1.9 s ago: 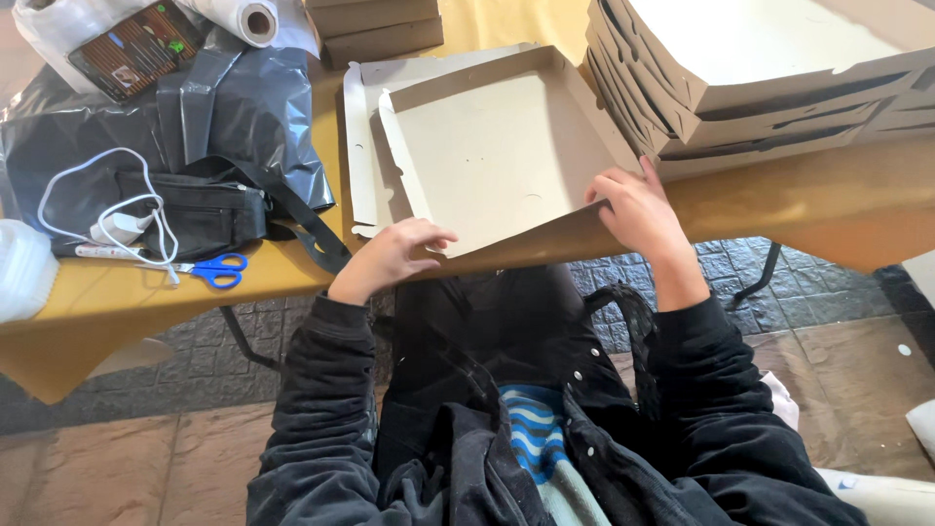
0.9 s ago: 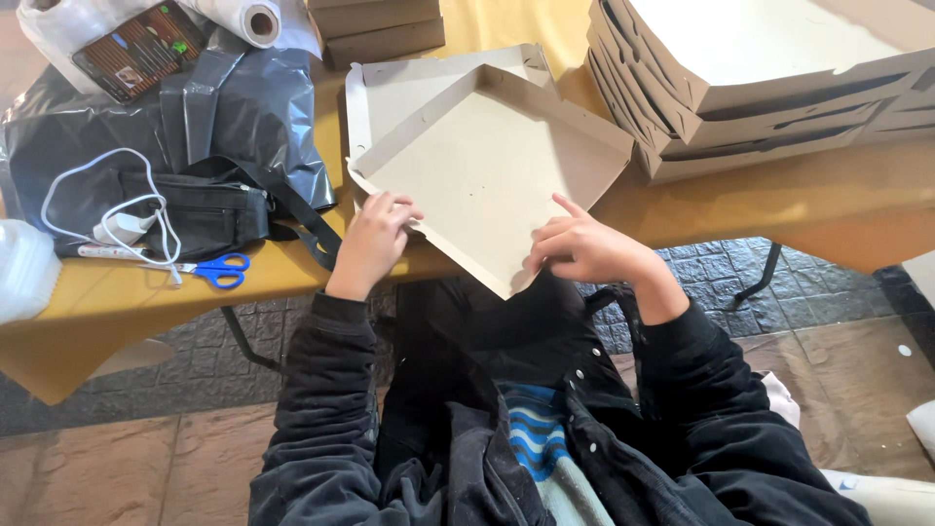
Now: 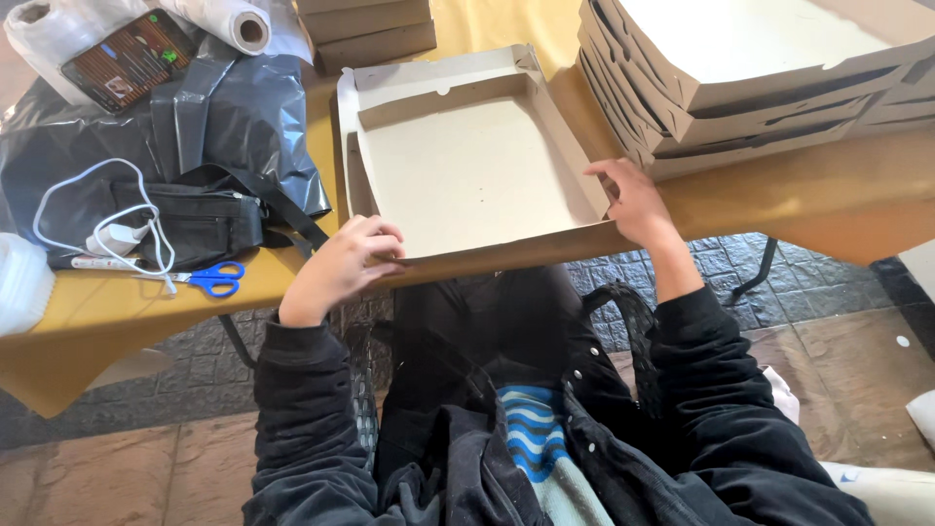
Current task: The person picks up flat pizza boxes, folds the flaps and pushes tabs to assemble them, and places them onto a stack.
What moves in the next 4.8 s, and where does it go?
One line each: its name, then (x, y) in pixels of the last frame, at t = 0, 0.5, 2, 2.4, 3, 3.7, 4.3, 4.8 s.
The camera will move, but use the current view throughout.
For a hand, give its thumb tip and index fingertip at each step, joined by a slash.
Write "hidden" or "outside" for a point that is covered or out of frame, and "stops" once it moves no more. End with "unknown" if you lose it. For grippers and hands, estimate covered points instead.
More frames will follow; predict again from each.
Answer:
cardboard pizza box: (475, 171) (495, 173) (504, 162) (503, 160) (461, 111) outside outside outside
left hand: (402, 270)/(399, 263) (418, 278)/(422, 275) (486, 306)/(481, 269) (476, 288)/(465, 263) (419, 216)/(404, 205) (613, 88)/(607, 79) (716, 62)/(716, 50) (735, 83)/(732, 52)
right hand: (609, 199)/(587, 172) (637, 184)/(620, 139) (478, 289)/(479, 277) (483, 277)/(487, 263) (566, 188)/(567, 169) (602, 176)/(601, 161) (630, 165)/(633, 148) (628, 164)/(632, 146)

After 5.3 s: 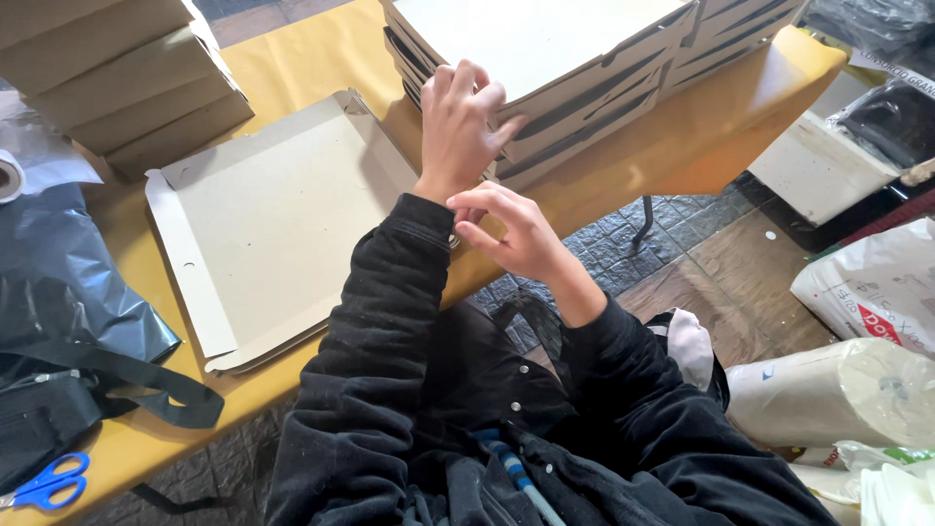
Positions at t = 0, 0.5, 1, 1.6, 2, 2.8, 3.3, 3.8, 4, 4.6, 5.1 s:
cardboard pizza box: (533, 15) (533, 42) stops
cardboard pizza box: (285, 226) (285, 226) (285, 226) (289, 229) (283, 230) (288, 248) (305, 254) (297, 266) (296, 269) (303, 260) (310, 259)
left hand: (525, 117)/(496, 107) (492, 135)/(480, 107) (390, 263)/(383, 249) (320, 297)/(323, 298) (314, 299)/(314, 301) (331, 332)/(330, 330) (282, 391)/(290, 388) (353, 380)/(361, 357) (350, 375)/(364, 346) (337, 361)/(369, 325) (299, 355)/(312, 344)
right hand: (457, 225)/(451, 207) (455, 226)/(448, 210) (440, 238)/(431, 223) (441, 241)/(440, 222) (454, 229)/(443, 223) (431, 258)/(433, 247) (454, 223)/(453, 206) (397, 304)/(387, 289) (371, 378)/(359, 365) (359, 373)/(351, 360) (379, 383)/(354, 351)

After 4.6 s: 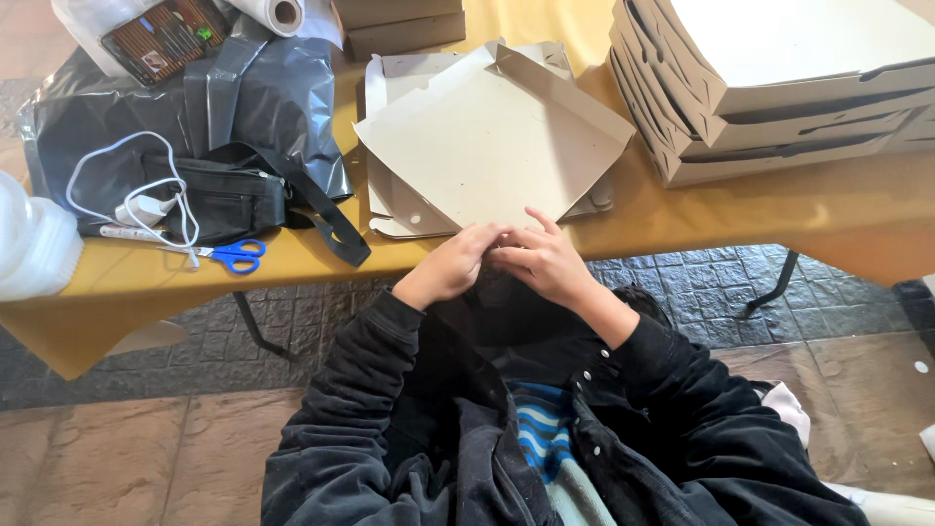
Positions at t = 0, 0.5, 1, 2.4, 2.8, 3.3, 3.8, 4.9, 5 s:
cardboard pizza box: (494, 149) (496, 153) (505, 159) (513, 158) (517, 157) (507, 166) (501, 171) (524, 163) (524, 162)
left hand: (481, 248)/(521, 228) (445, 235)/(459, 230) (408, 233)/(417, 231) (502, 277)/(504, 252) (512, 286)/(498, 262) (469, 261)/(468, 247) (404, 241)/(408, 235) (502, 286)/(527, 235) (502, 286)/(525, 237)
right hand: (492, 267)/(489, 255) (507, 282)/(500, 245) (586, 253)/(575, 243) (508, 287)/(506, 278) (506, 273)/(498, 264) (509, 305)/(504, 266) (565, 273)/(558, 262) (502, 289)/(503, 281) (500, 291)/(503, 282)

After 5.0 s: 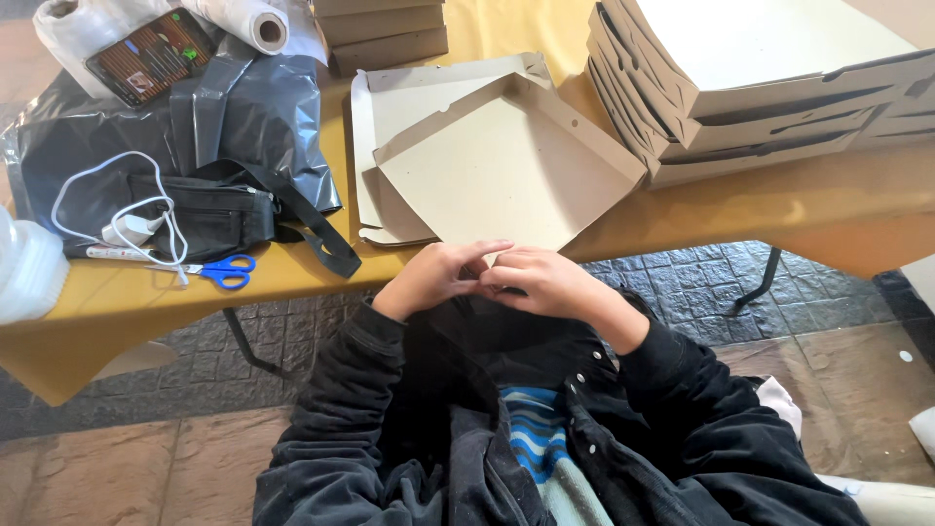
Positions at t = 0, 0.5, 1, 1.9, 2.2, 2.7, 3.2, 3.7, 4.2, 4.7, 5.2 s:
cardboard pizza box: (507, 171) (504, 171) (506, 172) (500, 173) (484, 175) (487, 165) (499, 166) (492, 160) (499, 112) (600, 28) outside
left hand: (490, 292)/(511, 243) (485, 287)/(501, 258) (488, 288)/(502, 264) (458, 272)/(463, 263) (437, 253)/(442, 252) (398, 255)/(421, 246) (470, 287)/(489, 271) (467, 276)/(456, 255) (459, 241)/(452, 232) (549, 164)/(540, 156) (703, 86)/(701, 72)
right hand: (488, 298)/(491, 289) (496, 305)/(497, 292) (489, 295)/(486, 282) (495, 298)/(495, 276) (536, 287)/(521, 271) (592, 239)/(588, 227) (575, 224)/(563, 213) (562, 215)/(561, 208) (588, 179)/(583, 165) (590, 181)/(588, 166) (578, 185)/(583, 176)

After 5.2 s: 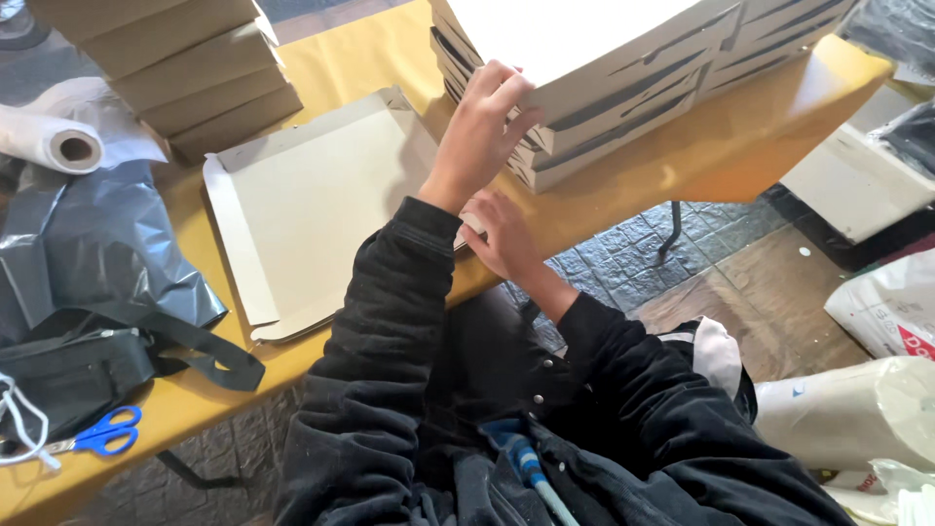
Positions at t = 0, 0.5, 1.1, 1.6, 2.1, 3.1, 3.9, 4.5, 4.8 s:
cardboard pizza box: (329, 207) (329, 207) (329, 207) (329, 207) (332, 207) (334, 211) (334, 217) (340, 226) (351, 232)
left hand: (536, 112)/(529, 101) (543, 79)/(536, 66) (452, 208)/(447, 181) (353, 317)/(346, 305) (338, 289)/(337, 289) (346, 295)/(344, 297) (337, 302)/(339, 298) (315, 344)/(318, 334) (335, 357)/(343, 355)
right hand: (462, 225)/(463, 215) (473, 235)/(478, 228) (456, 234)/(459, 219) (456, 228)/(460, 218) (482, 208)/(466, 198) (481, 229)/(470, 205) (471, 211)/(474, 201) (473, 225)/(474, 212) (485, 204)/(490, 192)

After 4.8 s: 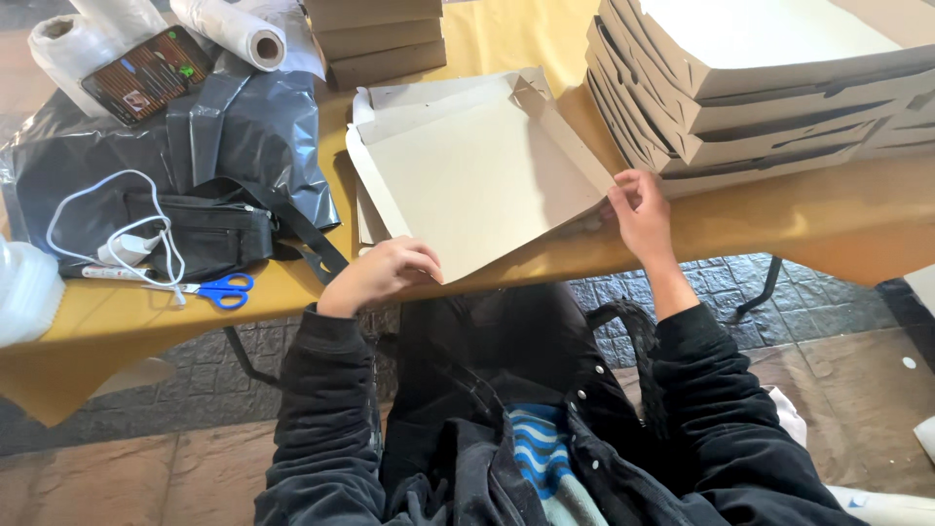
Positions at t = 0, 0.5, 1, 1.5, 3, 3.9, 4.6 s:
cardboard pizza box: (475, 178) (478, 167) (478, 150) (481, 141) (495, 158) (497, 145) (493, 146)
left hand: (431, 282)/(438, 282) (482, 280)/(485, 261) (499, 301)/(491, 262) (495, 291)/(494, 248) (420, 256)/(426, 258) (491, 266)/(492, 251) (473, 262)/(483, 260)
right hand: (605, 189)/(614, 179) (518, 261)/(516, 238) (492, 277)/(481, 271) (486, 267)/(477, 260) (601, 226)/(594, 214) (490, 278)/(489, 272) (482, 260)/(481, 257)

